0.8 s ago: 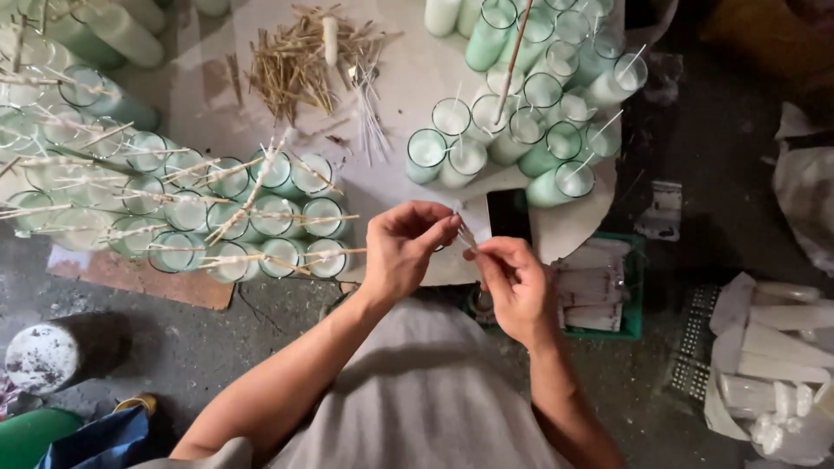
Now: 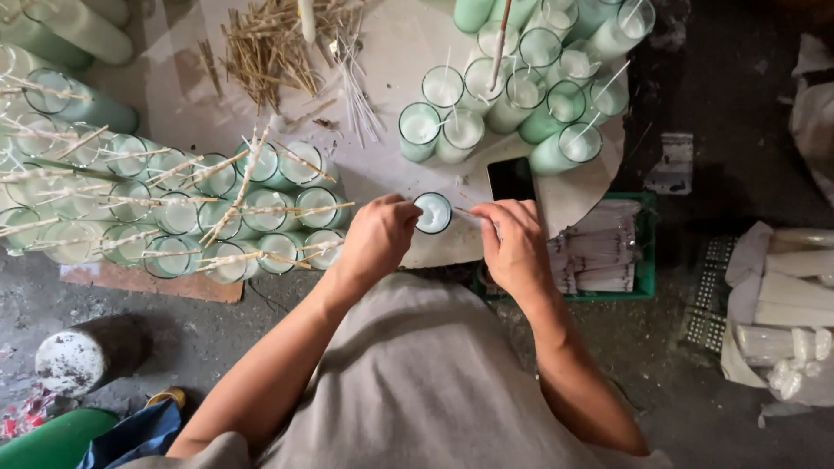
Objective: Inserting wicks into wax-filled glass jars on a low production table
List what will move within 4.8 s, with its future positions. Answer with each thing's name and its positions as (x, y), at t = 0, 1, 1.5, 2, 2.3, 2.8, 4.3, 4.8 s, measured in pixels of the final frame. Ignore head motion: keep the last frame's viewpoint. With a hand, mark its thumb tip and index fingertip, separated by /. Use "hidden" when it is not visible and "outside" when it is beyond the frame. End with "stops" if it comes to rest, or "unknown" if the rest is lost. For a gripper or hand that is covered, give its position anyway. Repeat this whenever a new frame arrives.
wax-filled glass jar, bluish tint: (433, 212) (433, 212) (430, 211) (353, 156) (348, 151) stops
thin wooden wick-holder stick: (467, 212) (424, 203) (442, 212) (358, 154) stops
wax-filled glass jar, white: hidden hidden hidden hidden hidden hidden (377, 103) (424, 237)
thin wooden wick-holder stick: hidden hidden hidden hidden hidden outside (593, 189) (505, 209)
left hand: (416, 221)/(417, 218) (404, 213)/(429, 176) (299, 161)/(312, 144) (208, 64)/(217, 59) (261, 66)/(267, 71) outside (352, 103)/(353, 101) (425, 251)/(417, 235)
right hand: (485, 220)/(473, 213) (428, 205)/(431, 203) (431, 235)/(445, 209) (334, 182)/(355, 155) (381, 210)/(390, 183) (258, 14)/outside (579, 206)/(587, 201) (509, 215)/(503, 210)

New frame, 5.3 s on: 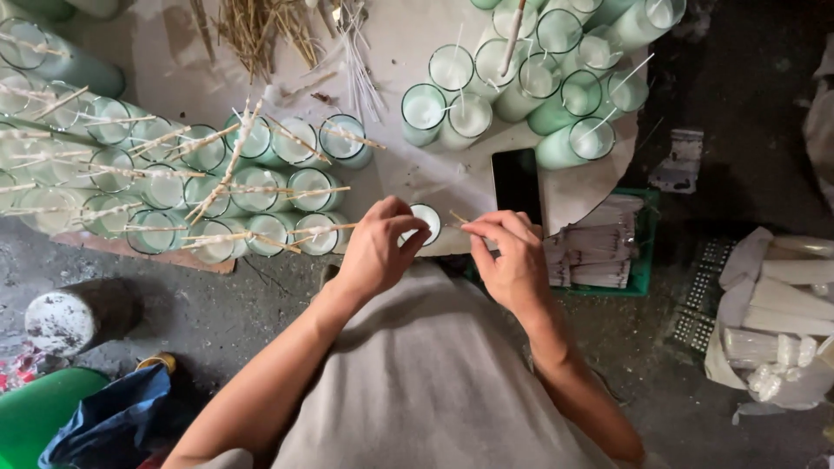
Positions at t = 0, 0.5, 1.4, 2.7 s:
thin wooden wick-holder stick: (463, 220) (416, 215) (427, 228) (326, 175)
left hand: (425, 230)/(423, 230) (401, 222)/(404, 219) (392, 216)/(382, 210) outside
right hand: (475, 235)/(464, 230) (418, 231)/(411, 227) (450, 222)/(449, 212) (410, 117)/(418, 113)

